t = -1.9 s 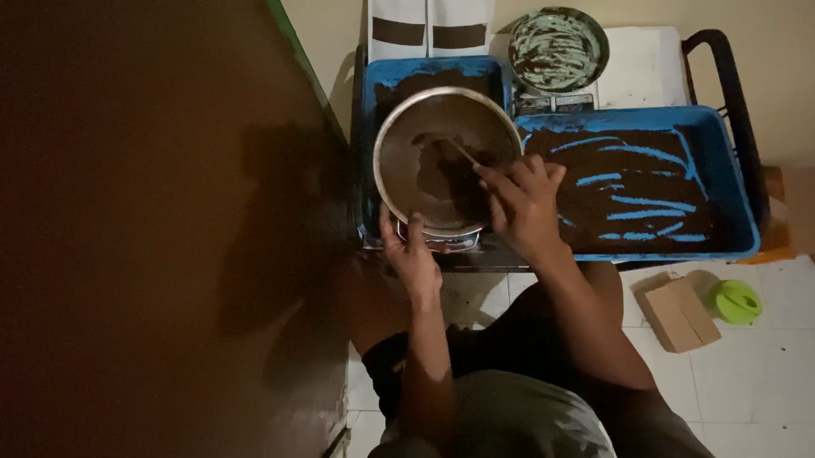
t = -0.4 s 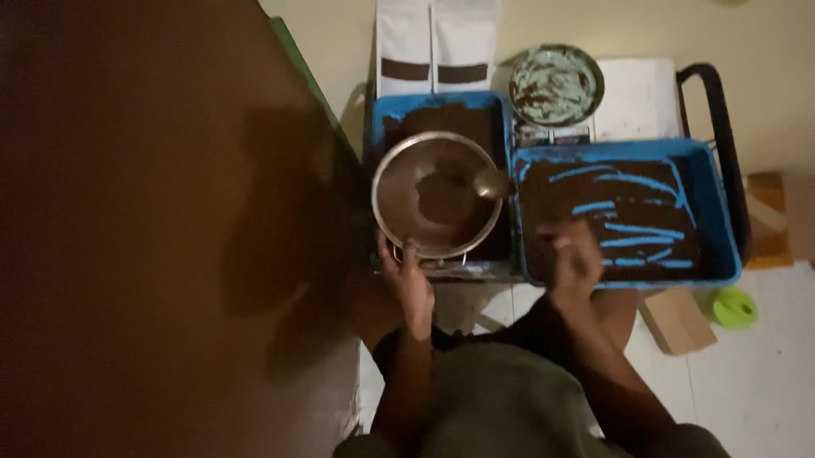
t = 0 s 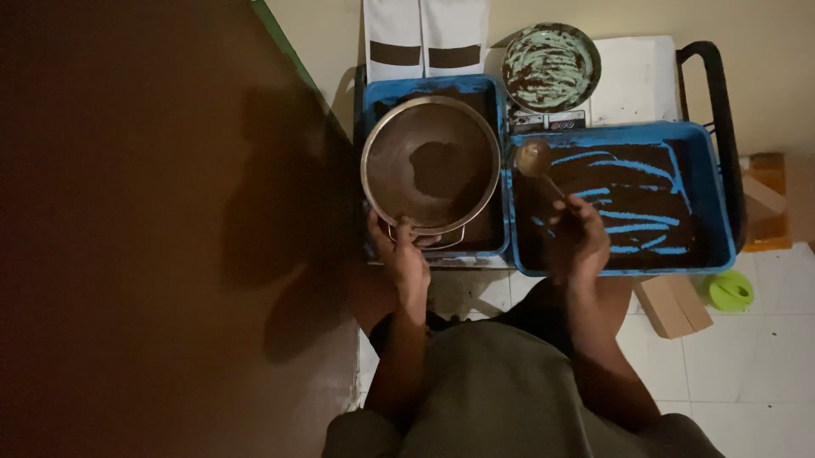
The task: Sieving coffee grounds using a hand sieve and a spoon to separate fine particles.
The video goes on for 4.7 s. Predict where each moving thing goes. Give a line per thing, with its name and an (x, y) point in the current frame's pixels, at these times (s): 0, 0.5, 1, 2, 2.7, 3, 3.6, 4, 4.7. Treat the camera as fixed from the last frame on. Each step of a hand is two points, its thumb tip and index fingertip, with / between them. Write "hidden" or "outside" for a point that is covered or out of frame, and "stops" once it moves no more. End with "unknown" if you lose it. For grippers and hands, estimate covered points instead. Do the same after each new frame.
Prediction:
round metal sieve: (430, 165) (436, 166) (435, 165) (445, 173) (448, 176) (450, 174) (448, 181) stops
metal spoon: (551, 186) (509, 197) (513, 193) (509, 197) (484, 213) (490, 198) (501, 193) (468, 212) (483, 201)
left hand: (401, 218)/(370, 209) (409, 220)/(375, 208) (408, 219)/(376, 207) (412, 221)/(383, 206) stops
right hand: (581, 215)/(573, 211) (547, 216)/(529, 207) (552, 214)/(530, 205) (528, 236)/(525, 209) (496, 239)/(498, 224) (507, 227)/(502, 216) (525, 220)/(518, 203) (491, 242)/(480, 234) (512, 236)/(493, 224)

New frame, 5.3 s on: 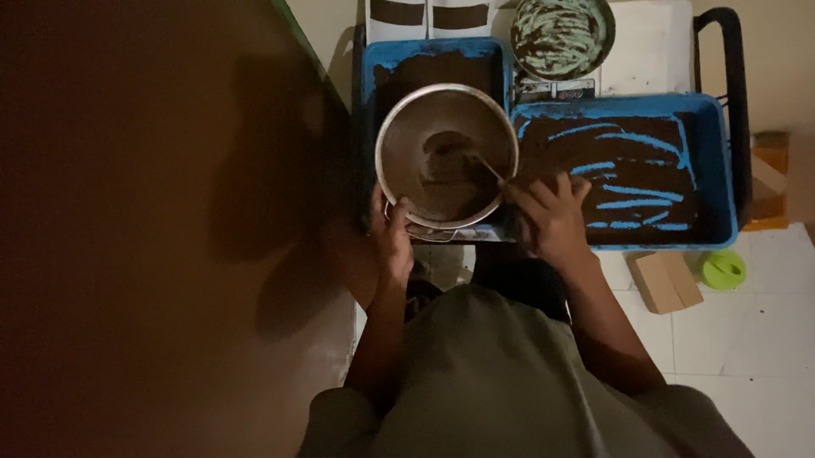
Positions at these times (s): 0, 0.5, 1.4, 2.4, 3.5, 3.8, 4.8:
round metal sieve: (447, 156) (431, 151) (443, 151) (437, 151) (365, 142) (366, 101) (392, 87)
metal spoon: (489, 168) (465, 183) (474, 166) (494, 168) (584, 167) (526, 180) (467, 152)
left hand: (400, 197)/(377, 181) (393, 195)/(367, 180) (400, 194)/(374, 178) (398, 198)/(370, 185) (339, 191)/(312, 182) (331, 153)/(307, 140) (340, 133)/(325, 106)
right hand: (523, 209)/(503, 191) (488, 209)/(472, 199) (493, 200)/(484, 191) (513, 199)/(499, 182) (606, 216)/(601, 187) (551, 222)/(549, 195) (482, 140)/(491, 135)

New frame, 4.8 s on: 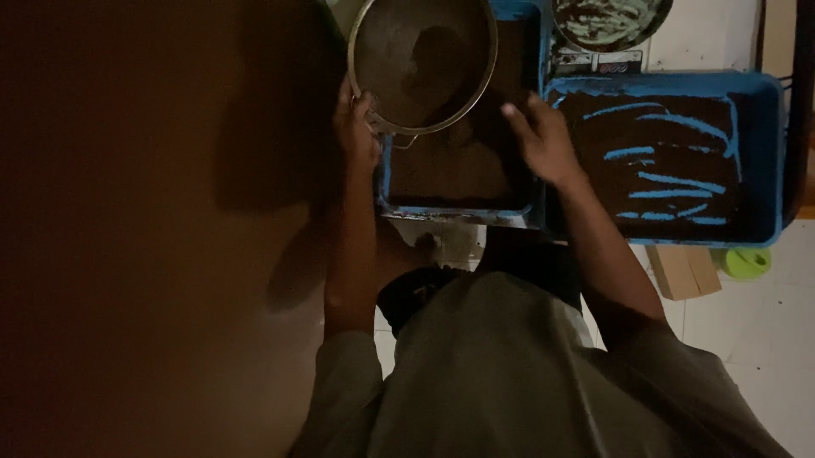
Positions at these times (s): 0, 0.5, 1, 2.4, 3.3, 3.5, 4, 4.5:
round metal sieve: (423, 56) (416, 53) (417, 55) (420, 57) (434, 69) (433, 70) (437, 71) (442, 70)
metal spoon: (494, 123) (514, 124) (517, 128) (498, 167) (532, 131) (552, 111) (560, 87) (542, 71)
left hand: (366, 100)/(354, 71) (361, 101)/(351, 73) (360, 100)/(351, 74) (366, 96)/(351, 69) (371, 84)/(362, 62) (373, 83)/(364, 63) (377, 80)/(375, 73) (384, 80)/(378, 72)
right hand: (510, 110)/(520, 108) (542, 103)/(542, 114) (530, 107)/(536, 115) (506, 183)/(500, 179) (574, 149)/(558, 144) (590, 138)/(580, 133) (568, 144)/(564, 115) (548, 122)/(545, 114)

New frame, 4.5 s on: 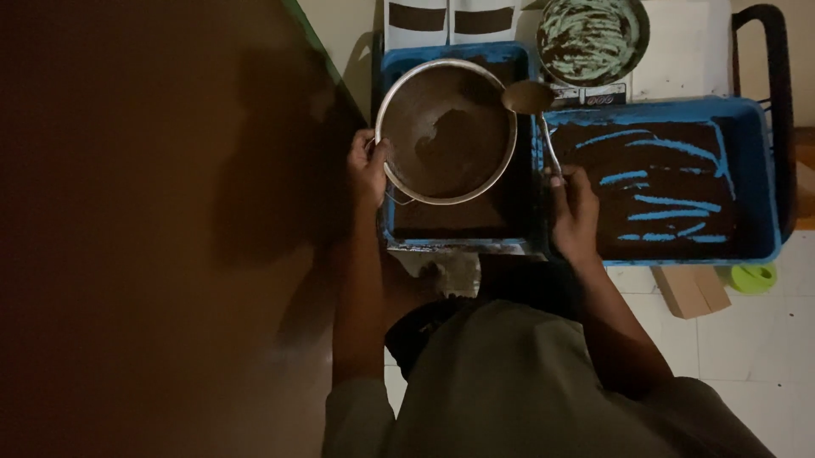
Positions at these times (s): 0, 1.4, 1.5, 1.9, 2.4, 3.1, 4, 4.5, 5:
round metal sieve: (446, 131) (445, 96) (440, 88) (461, 90) (457, 95) (455, 102) (437, 115) (442, 131) (446, 137)
metal spoon: (545, 132) (537, 148) (555, 145) (527, 150) (534, 149) (543, 152) (594, 118) (494, 140) (505, 135)
left hand: (389, 144)/(384, 136) (390, 143)/(380, 140) (390, 139)/(379, 139) (405, 138)/(388, 137) (401, 140)/(384, 135) (403, 143)/(386, 139) (387, 152)/(372, 148) (388, 164)/(376, 160) (391, 164)/(380, 157)
right hand: (556, 180)/(551, 171) (535, 190)/(527, 174) (549, 186)/(542, 170) (528, 196)/(519, 177) (531, 191)/(525, 174) (536, 196)/(531, 175) (580, 177)/(577, 158) (550, 192)/(532, 149) (547, 178)/(534, 148)

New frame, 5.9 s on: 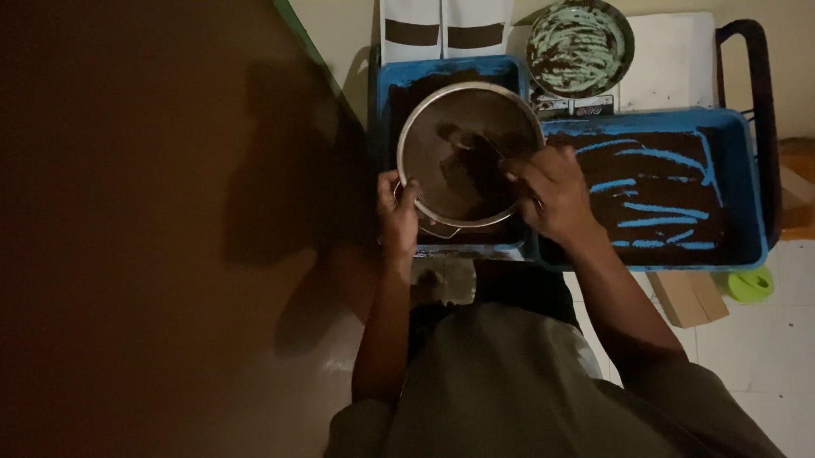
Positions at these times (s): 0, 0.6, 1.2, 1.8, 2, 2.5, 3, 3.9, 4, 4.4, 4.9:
round metal sieve: (471, 154) (460, 149) (452, 148) (471, 149) (473, 146) (468, 165) (483, 153) (465, 117) (465, 118) (470, 105) (459, 114)
metal spoon: (492, 154) (476, 181) (494, 183) (516, 214) (517, 188) (527, 185) (543, 191) (536, 125) (526, 122) (514, 121) (489, 124)
left hand: (409, 180)/(399, 174) (409, 181)/(398, 176) (393, 174)/(386, 167) (410, 179)/(400, 173) (422, 188)/(411, 183) (423, 203)/(410, 192) (436, 197)/(424, 187) (416, 158)/(399, 150) (420, 160)/(403, 153) (411, 138)/(394, 125) (398, 113)/(392, 101)
right hand: (518, 179)/(506, 169) (490, 208)/(483, 200) (514, 208)/(507, 203) (545, 222)/(542, 219) (546, 199)/(536, 188) (544, 190)/(536, 188) (561, 207)/(549, 193) (564, 149)/(553, 134) (569, 138)/(548, 133) (567, 142)/(542, 139) (533, 146)/(510, 138)

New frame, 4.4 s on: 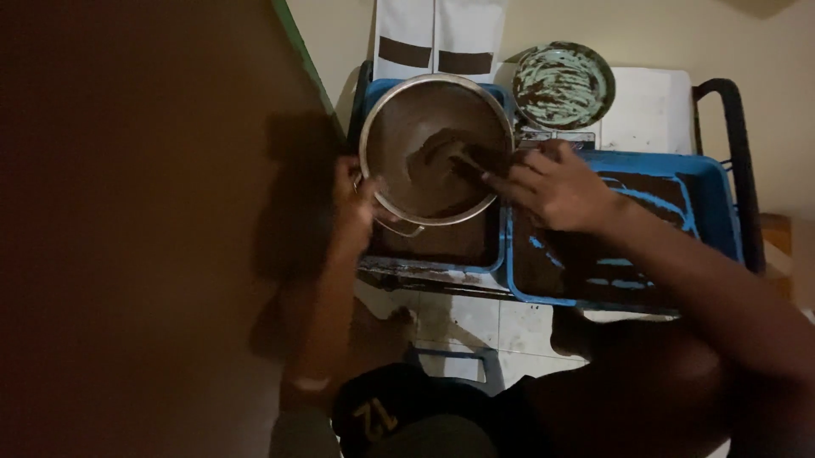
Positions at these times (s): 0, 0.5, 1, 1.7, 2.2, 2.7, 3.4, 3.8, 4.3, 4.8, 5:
round metal sieve: (437, 149) (429, 159) (429, 156) (429, 158) (430, 157) (427, 156) (429, 158) (428, 159) (427, 154) (428, 178) (429, 174)
metal spoon: (474, 165) (452, 168) (484, 143) (470, 141) (444, 184) (456, 158) (451, 153) (448, 158) (479, 123) (445, 151) (437, 156)
left hand: (376, 174)/(362, 162) (369, 152)/(366, 141) (364, 152)/(361, 142) (372, 154)/(367, 143) (366, 151)/(362, 143) (371, 157)/(368, 142) (373, 159)/(370, 144) (372, 160)/(369, 145) (365, 154)/(364, 143) (370, 165)/(371, 156) (365, 160)/(367, 154)
right hand: (525, 189)/(500, 184) (494, 193)/(471, 182) (518, 180)/(510, 166) (490, 172)/(492, 167) (472, 208)/(464, 204) (480, 182)/(471, 172) (480, 180)/(470, 177) (475, 174)/(468, 177) (511, 172)/(496, 143) (483, 173)/(462, 165) (476, 176)/(454, 172)

